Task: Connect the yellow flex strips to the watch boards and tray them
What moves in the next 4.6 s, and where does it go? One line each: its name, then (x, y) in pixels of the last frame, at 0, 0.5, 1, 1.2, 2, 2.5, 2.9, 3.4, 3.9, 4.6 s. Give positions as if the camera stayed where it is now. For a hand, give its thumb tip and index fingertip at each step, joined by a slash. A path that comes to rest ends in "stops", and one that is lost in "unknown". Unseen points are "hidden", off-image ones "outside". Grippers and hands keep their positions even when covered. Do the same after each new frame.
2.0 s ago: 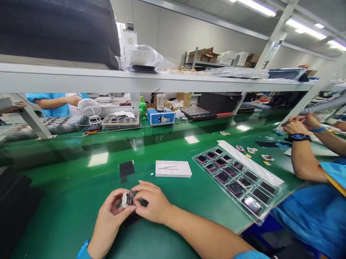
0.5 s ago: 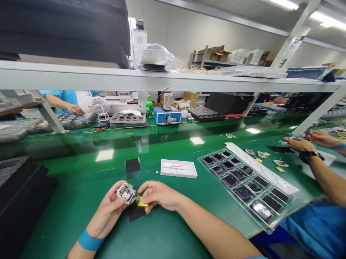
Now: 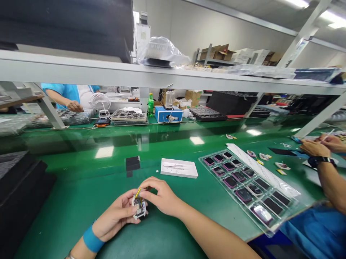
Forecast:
white watch case with circuit board and yellow strip: (139, 206) (139, 204) (139, 205) (138, 206) (139, 204) (139, 204) (138, 206) (137, 206) (126, 193) (123, 195)
left hand: (139, 206)/(144, 192) (135, 196)/(144, 192) (138, 197)/(145, 192) (139, 197)/(146, 193) (138, 198)/(145, 194) (136, 197)/(144, 193) (142, 199)/(147, 196) (143, 199)/(145, 199) (130, 187)/(132, 183) (128, 187)/(129, 183)
right hand: (141, 193)/(137, 193) (141, 192)/(137, 192) (141, 193)/(137, 193) (140, 194)/(136, 194) (140, 192)/(136, 193) (140, 193)/(136, 193) (139, 193)/(136, 194) (138, 194)/(134, 195) (143, 190)/(141, 191) (133, 201)/(133, 201)

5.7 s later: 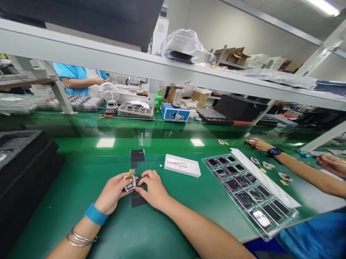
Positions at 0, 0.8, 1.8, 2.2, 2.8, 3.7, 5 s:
white watch case with circuit board and yellow strip: (130, 184) (130, 184) (136, 190) (136, 191) (136, 190) (138, 185) hidden
left hand: (135, 178)/(135, 173) (137, 178)/(136, 174) (144, 185)/(145, 181) (144, 187)/(146, 183) (144, 185)/(145, 180) (139, 184)/(144, 176) unknown
right hand: (137, 189)/(138, 187) (138, 189)/(139, 190) (142, 192)/(143, 186) (142, 193)/(142, 190) (141, 191)/(143, 180) (142, 186)/(136, 188) (147, 177)/(148, 170)

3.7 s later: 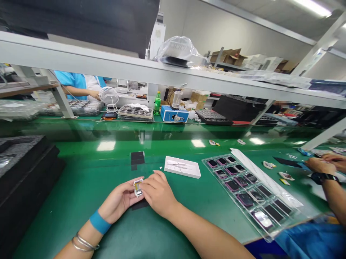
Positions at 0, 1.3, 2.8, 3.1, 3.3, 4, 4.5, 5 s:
white watch case with circuit board and yellow strip: (212, 142) hidden hidden (195, 137) (191, 148) (168, 175) (159, 172) (155, 174)
right hand: (143, 189)/(137, 190) (148, 179)/(148, 173) (199, 140)/(201, 139) (183, 141)/(185, 132) (169, 151)/(172, 140) (146, 187)/(148, 176) (143, 190)/(144, 187) (144, 190)/(145, 189)

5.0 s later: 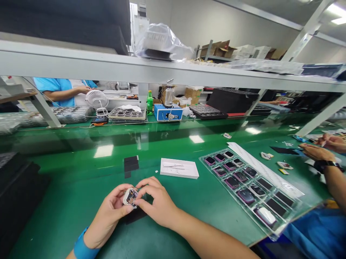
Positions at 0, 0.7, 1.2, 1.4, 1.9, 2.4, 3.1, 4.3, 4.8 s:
white watch case with circuit board and yellow strip: (131, 198) (132, 197) (134, 197) (133, 196) (124, 196) (136, 209) (135, 210) (120, 194) (121, 193)
left hand: (135, 203)/(133, 186) (134, 201)/(132, 185) (137, 202)/(134, 187) (138, 203)/(135, 187) (123, 199)/(128, 184) (135, 209)/(140, 194) (134, 208)/(142, 195) (124, 187)/(126, 183) (121, 187)/(123, 182)
right hand: (135, 202)/(136, 202) (143, 189)/(141, 192) (142, 193)/(140, 197) (141, 193)/(140, 197) (139, 200)/(139, 191) (139, 201)/(139, 194) (138, 202)/(140, 195) (135, 197)/(133, 197) (129, 206)/(127, 205)

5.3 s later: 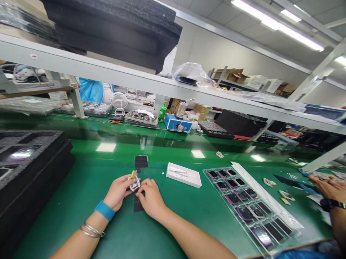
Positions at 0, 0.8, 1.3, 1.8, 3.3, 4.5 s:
white watch case with circuit board and yellow strip: (134, 184) (140, 190) (142, 193) (142, 193) (142, 194) (144, 190)
left hand: (138, 178)/(138, 176) (146, 185)/(145, 181) (149, 187)/(150, 184) (148, 187)/(149, 186) (148, 189)/(150, 184) (148, 189)/(148, 183)
right hand: (138, 193)/(138, 196) (146, 191)/(148, 192) (145, 191)/(150, 190) (145, 192)/(148, 191) (145, 187)/(143, 186) (144, 195)/(143, 183)

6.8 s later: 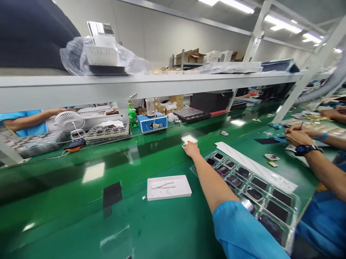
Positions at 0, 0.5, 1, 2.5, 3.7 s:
white watch case with circuit board and yellow strip: (185, 144) (177, 149) outside outside outside
right hand: (183, 146)/(186, 144) (175, 149)/(177, 148) (117, 242)/(119, 218) (121, 244)/(121, 246) (122, 246)/(119, 253)

